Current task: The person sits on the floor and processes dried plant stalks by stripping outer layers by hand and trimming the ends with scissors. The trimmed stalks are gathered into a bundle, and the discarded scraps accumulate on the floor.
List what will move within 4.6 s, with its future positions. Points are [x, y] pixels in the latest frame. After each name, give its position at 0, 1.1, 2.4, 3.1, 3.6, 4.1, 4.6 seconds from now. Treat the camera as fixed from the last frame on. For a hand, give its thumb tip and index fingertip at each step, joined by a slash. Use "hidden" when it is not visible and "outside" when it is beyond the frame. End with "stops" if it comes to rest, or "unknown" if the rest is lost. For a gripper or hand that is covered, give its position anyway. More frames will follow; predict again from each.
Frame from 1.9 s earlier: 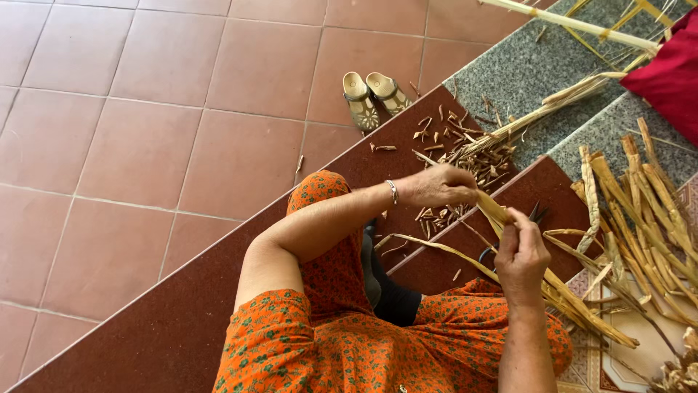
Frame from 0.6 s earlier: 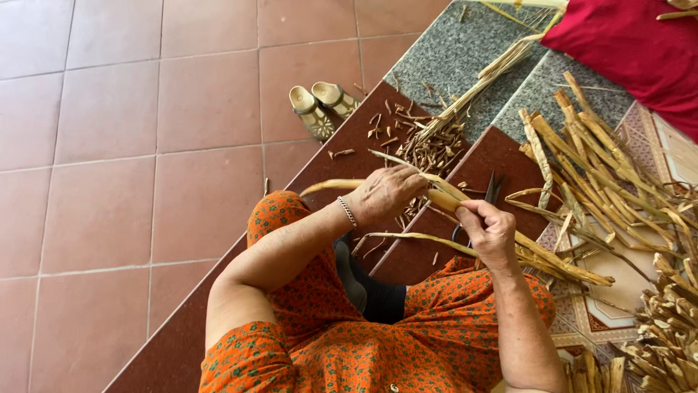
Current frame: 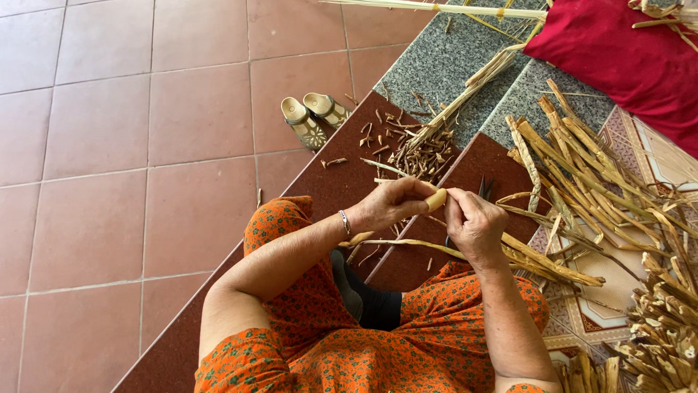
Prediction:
bundle of long pale dried stalks: [442, 200] [437, 197] [429, 204] [431, 200] [439, 214] [438, 208] [432, 196]
left hand: [425, 207]/[432, 196] [435, 196]/[431, 191] [404, 192]/[411, 182] [407, 204]/[403, 197] [430, 230]/[439, 203] [437, 215]/[445, 196] [434, 196]/[432, 192]
right hand: [451, 192]/[448, 190] [442, 189]/[440, 189] [444, 216]/[439, 212] [441, 205]/[440, 202] [444, 204]/[442, 200] [441, 193]/[442, 195] [435, 193]/[435, 194]

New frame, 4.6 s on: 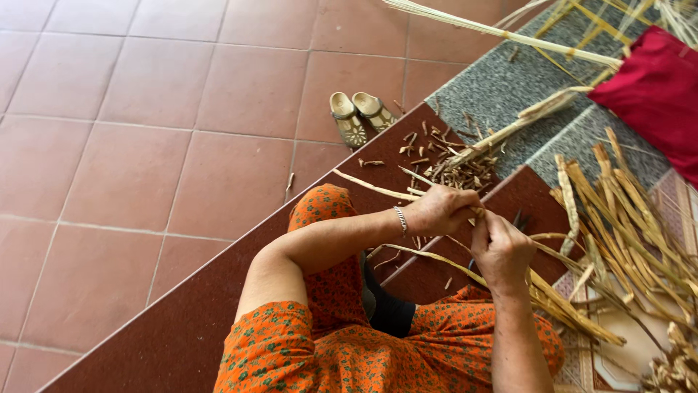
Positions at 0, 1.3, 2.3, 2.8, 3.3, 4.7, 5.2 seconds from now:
bundle of long pale dried stalks: [478, 215] [482, 218] [478, 224] [475, 222] [501, 233] [502, 271] [508, 276]
left hand: [479, 215]/[477, 211] [464, 217]/[463, 213] [471, 231]/[470, 225] [469, 229]/[473, 225] [450, 178]/[462, 169] [445, 276]/[493, 242] [453, 257]/[487, 235]
right hand: [483, 213]/[483, 213] [497, 224]/[493, 221] [487, 224]/[486, 219] [482, 222]/[479, 221] [500, 230]/[517, 216] [520, 320]/[550, 297] [534, 298]/[531, 289]

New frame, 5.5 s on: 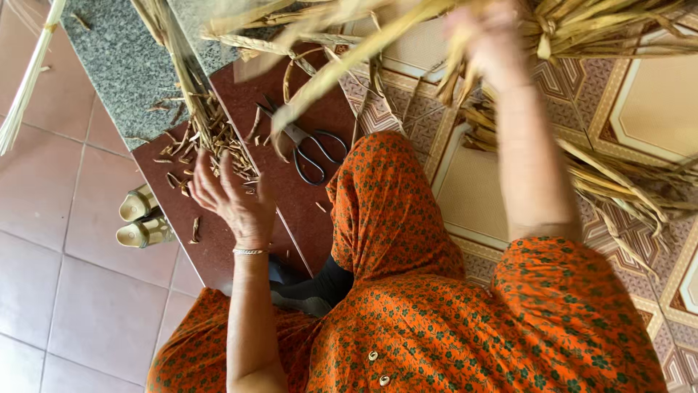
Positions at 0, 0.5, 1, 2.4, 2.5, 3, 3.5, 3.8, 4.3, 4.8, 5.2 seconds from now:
bundle of long pale dried stalks: [404, 27] [579, 142] [561, 132] hidden hidden hidden hidden hidden hidden hidden hidden
handful of brown dried stalks: hidden hidden hidden [184, 165] [169, 182] [157, 219] [100, 268] [70, 299] [156, 212] [173, 202] [195, 192]
left hand: [261, 170]/[223, 153] [291, 181]/[274, 156] [302, 182]/[289, 156] [141, 174]/[149, 152] [114, 183]/[131, 160] [90, 219]/[119, 208] outside outside [169, 188]/[168, 182] [115, 191]/[132, 173] [175, 173]/[182, 160]
right hand: [472, 27]/[462, 22] [611, 135]/[572, 131] [560, 129]/[536, 144] [227, 164]/[224, 153] [219, 187]/[214, 172] [207, 228]/[214, 226] [293, 219]/[302, 211] [322, 79]/[327, 75] [292, 72]/[298, 62] [235, 160]/[230, 159] [191, 143]/[184, 136]

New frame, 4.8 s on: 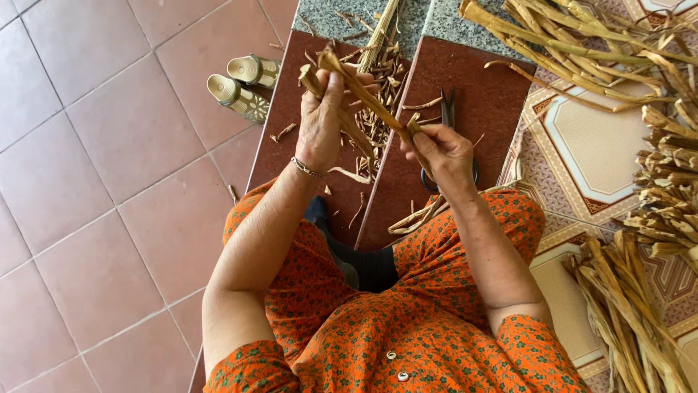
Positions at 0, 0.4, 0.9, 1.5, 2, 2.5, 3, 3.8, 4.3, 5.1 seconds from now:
black-handled scissors: [449, 120] [449, 120] [449, 120] [449, 120] [449, 120] [449, 120] [458, 142] [404, 130] [387, 139] [390, 141]
handful of brown dried stalks: [349, 118] [373, 127] [334, 119] [155, 107] [327, 127] [344, 136] [149, 91] [338, 123] [340, 124] [332, 128]
left hand: [331, 74]/[352, 71] [373, 100]/[385, 95] [270, 57]/[291, 75] [87, 88]/[114, 90] [327, 94]/[337, 98] [343, 112]/[356, 105] [177, 62]/[170, 62] [343, 98]/[346, 91] [354, 109]/[353, 103] [340, 113]/[345, 104]
right hand: [420, 130]/[413, 126] [418, 92]/[421, 84] [366, 187]/[363, 165] [469, 152]/[479, 157] [443, 162]/[447, 162] [362, 140]/[360, 124] [448, 175]/[467, 153] [418, 145]/[396, 122] [387, 160]/[378, 124] [396, 163]/[379, 132]

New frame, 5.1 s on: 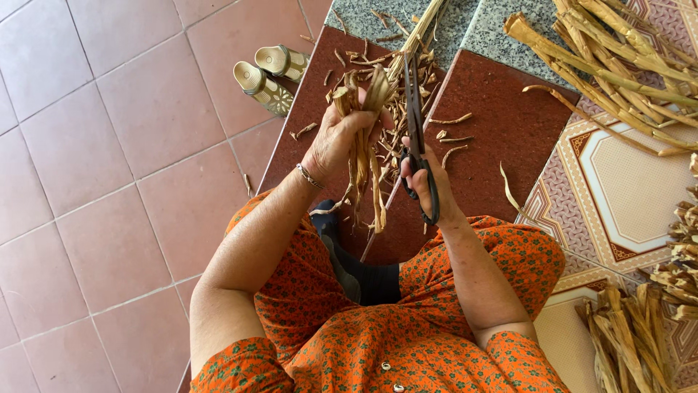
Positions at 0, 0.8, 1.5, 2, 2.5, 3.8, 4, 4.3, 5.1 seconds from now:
black-handled scissors: [418, 151] [415, 152] [392, 156] [407, 158] [406, 159] [407, 154] [406, 153] [406, 157] [454, 139]
left hand: [371, 116]/[378, 107] [385, 120]/[389, 100] [373, 131]/[352, 64] [385, 120]/[385, 108] [383, 124]/[385, 114] [384, 120]/[387, 110] [387, 122]/[382, 115] [382, 119]/[381, 110] [386, 117]/[391, 113]
right hand: [421, 174]/[406, 139] [413, 175]/[408, 144] [380, 190]/[402, 148] [400, 188]/[402, 147] [401, 179]/[399, 152] [401, 186]/[408, 141] [398, 185]/[410, 141] [397, 189]/[408, 142] [432, 160]/[443, 135]

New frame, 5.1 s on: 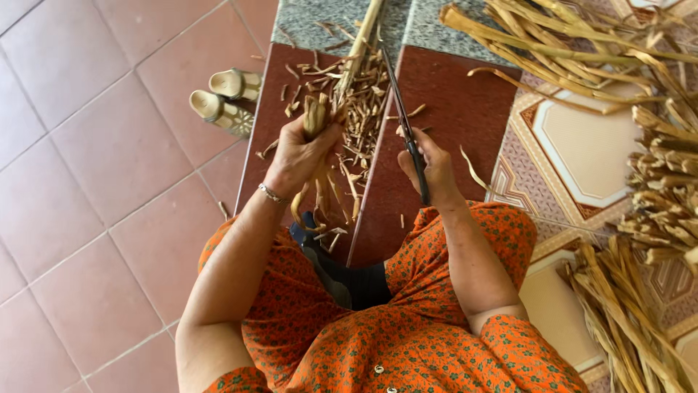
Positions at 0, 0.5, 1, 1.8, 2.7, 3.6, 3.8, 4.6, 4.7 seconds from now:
black-handled scissors: [408, 133] [392, 158] [429, 112] [523, 11] [509, 67] [468, 74] [436, 143] [393, 167] [384, 165]
handful of brown dried stalks: [317, 136] [315, 136] [317, 134] [299, 129] [312, 131] [316, 128] [318, 125] [325, 131] [328, 132]
loose bunch of golden dried stalks: [573, 46] [573, 46] [573, 46] [530, 30] [504, 144] [510, 158] stops
left hand: [338, 124]/[343, 119] [340, 124]/[342, 128] [339, 123]/[342, 114] [322, 132]/[321, 126] [337, 131]/[334, 127] [332, 104]/[342, 107] [308, 95]/[315, 76] [325, 119]/[339, 106] [332, 121]/[345, 108]
right hand: [392, 156]/[400, 130] [389, 181]/[382, 143] [421, 125]/[438, 102] [503, 35]/[529, 8] [502, 78]/[514, 60] [469, 106]/[469, 72] [434, 165]/[428, 128] [373, 183]/[380, 151] [369, 184]/[376, 152]

